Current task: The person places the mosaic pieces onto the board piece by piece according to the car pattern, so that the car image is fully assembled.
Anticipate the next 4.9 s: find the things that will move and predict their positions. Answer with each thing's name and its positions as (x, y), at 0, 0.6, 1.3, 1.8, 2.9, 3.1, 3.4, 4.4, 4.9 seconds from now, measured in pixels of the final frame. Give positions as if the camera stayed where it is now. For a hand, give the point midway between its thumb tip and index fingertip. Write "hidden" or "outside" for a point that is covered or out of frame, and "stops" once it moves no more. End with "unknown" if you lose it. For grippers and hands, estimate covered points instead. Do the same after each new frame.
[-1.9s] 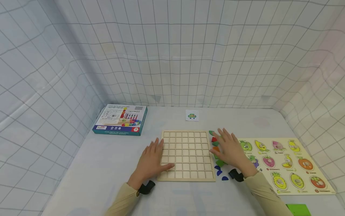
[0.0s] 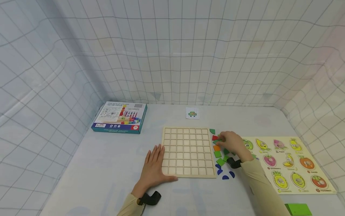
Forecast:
dark green quarter-circle tile: (217, 142) (217, 141) (215, 142) (211, 139) (182, 142) stops
right hand: (211, 142) (212, 142) (211, 142) (206, 139) (179, 141) stops

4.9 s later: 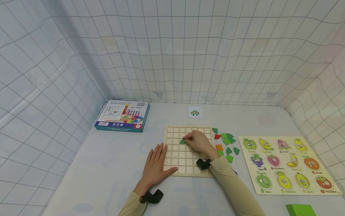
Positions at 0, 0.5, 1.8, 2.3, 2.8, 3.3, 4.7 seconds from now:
light green square tile: (224, 136) (224, 136) (224, 136) (224, 135) (223, 135) (221, 136) (212, 134)
right hand: (178, 140) (180, 142) (219, 135) (218, 135) (219, 135) (218, 136) (207, 136)

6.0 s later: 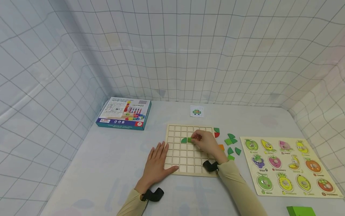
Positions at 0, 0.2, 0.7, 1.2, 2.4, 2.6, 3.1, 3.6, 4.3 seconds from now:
right hand: (186, 140) (186, 140) (187, 139) (187, 139) (199, 138) (207, 137) (221, 136) (228, 139) (229, 141)

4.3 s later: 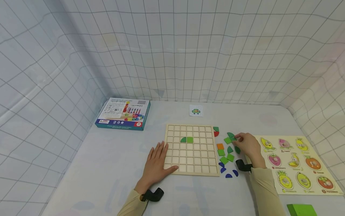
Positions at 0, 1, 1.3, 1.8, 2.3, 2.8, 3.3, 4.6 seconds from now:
dark green quarter-circle tile: (233, 139) (233, 140) (230, 141) (229, 139) (218, 139) (203, 140) (197, 139) (196, 140)
right hand: (228, 140) (229, 142) (226, 143) (225, 142) (212, 139) (198, 139) (192, 139) (192, 142)

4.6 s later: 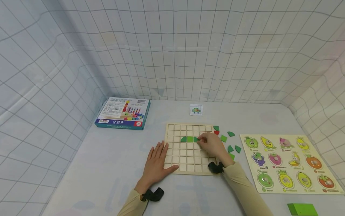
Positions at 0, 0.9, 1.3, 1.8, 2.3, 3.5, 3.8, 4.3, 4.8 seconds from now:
right hand: (192, 142) (204, 141) (220, 140) (227, 147) (225, 150) (223, 149) (222, 148) stops

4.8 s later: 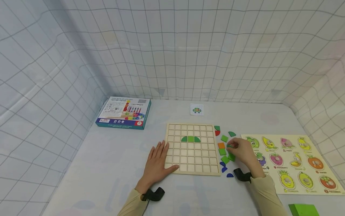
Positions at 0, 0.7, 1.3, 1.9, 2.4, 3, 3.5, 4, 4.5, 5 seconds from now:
dark green quarter-circle tile: (230, 146) (222, 143) (197, 146) (180, 147) stops
right hand: (222, 147) (214, 144) (191, 148) (176, 147) (172, 145) (172, 145) (172, 145) (173, 145) (176, 146) (203, 141)

